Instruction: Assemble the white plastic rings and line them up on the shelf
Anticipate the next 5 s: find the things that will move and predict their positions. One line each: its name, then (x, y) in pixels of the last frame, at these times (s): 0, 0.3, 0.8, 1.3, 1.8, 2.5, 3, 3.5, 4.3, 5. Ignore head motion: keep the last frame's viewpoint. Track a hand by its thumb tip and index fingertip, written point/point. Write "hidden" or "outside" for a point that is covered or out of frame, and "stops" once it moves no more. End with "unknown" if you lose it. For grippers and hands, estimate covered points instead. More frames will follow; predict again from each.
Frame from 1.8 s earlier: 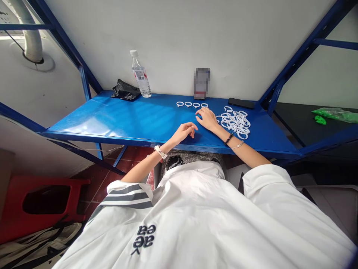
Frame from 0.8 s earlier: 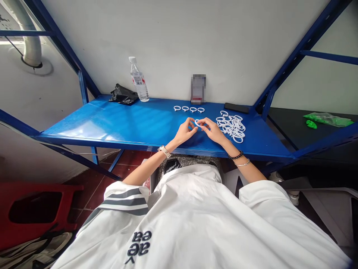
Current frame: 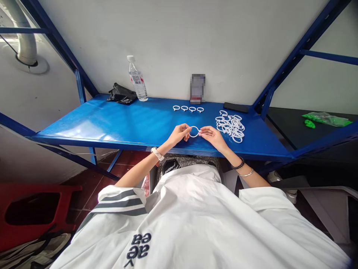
left hand: (195, 127)/(190, 132) (195, 129)/(189, 133) (198, 138)/(197, 132) (198, 143)/(198, 134) (199, 141)/(194, 133) (198, 138)/(195, 135) (197, 137)/(196, 131) stops
right hand: (200, 135)/(201, 131) (198, 137)/(198, 131) (199, 136)/(199, 135) (200, 135)/(198, 133) (199, 136)/(197, 131) (199, 136)/(197, 138) (200, 135)/(199, 131) (201, 134)/(200, 129) (201, 134)/(197, 129) (200, 135)/(196, 129)

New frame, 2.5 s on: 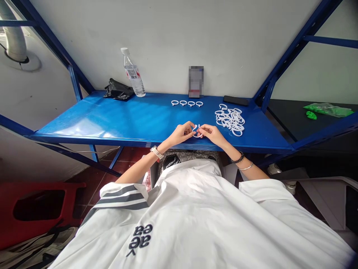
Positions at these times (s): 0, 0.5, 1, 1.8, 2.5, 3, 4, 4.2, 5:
right hand: (198, 130)/(197, 132) (200, 129)/(198, 125) (200, 128)/(200, 124) (200, 128)/(196, 124) (200, 130)/(195, 123) (200, 130)/(196, 124) (200, 128)/(199, 127) (200, 130)/(198, 129) (200, 130)/(198, 125)

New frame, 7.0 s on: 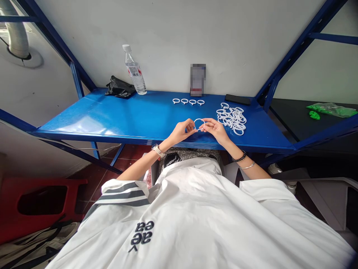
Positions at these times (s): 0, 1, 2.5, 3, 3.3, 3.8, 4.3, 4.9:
right hand: (203, 126)/(201, 121) (203, 126)/(202, 127) (201, 128)/(201, 130) (200, 131)/(198, 119) (198, 133)/(197, 123) (197, 135)/(201, 125) (197, 135)/(200, 126) (198, 133)/(197, 123)

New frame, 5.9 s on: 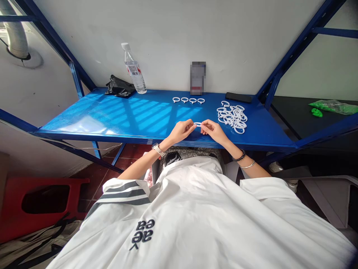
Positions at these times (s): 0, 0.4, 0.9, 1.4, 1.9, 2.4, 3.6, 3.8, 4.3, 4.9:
right hand: (201, 126)/(201, 128) (200, 127)/(200, 127) (202, 126)/(201, 125) (201, 128)/(201, 117) (204, 123)/(200, 120) (202, 126)/(199, 119) (200, 129)/(197, 121) stops

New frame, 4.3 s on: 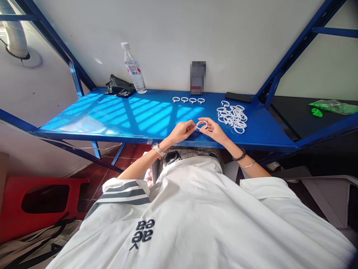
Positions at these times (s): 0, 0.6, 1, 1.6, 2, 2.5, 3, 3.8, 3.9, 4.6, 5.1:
right hand: (200, 129)/(197, 121) (200, 130)/(197, 121) (200, 130)/(197, 120) (198, 132)/(197, 123) (197, 133)/(196, 124) (197, 133)/(197, 125) (198, 132)/(197, 123) (199, 129)/(197, 124) (199, 129)/(198, 126) (202, 125)/(207, 136) (203, 125)/(207, 136)

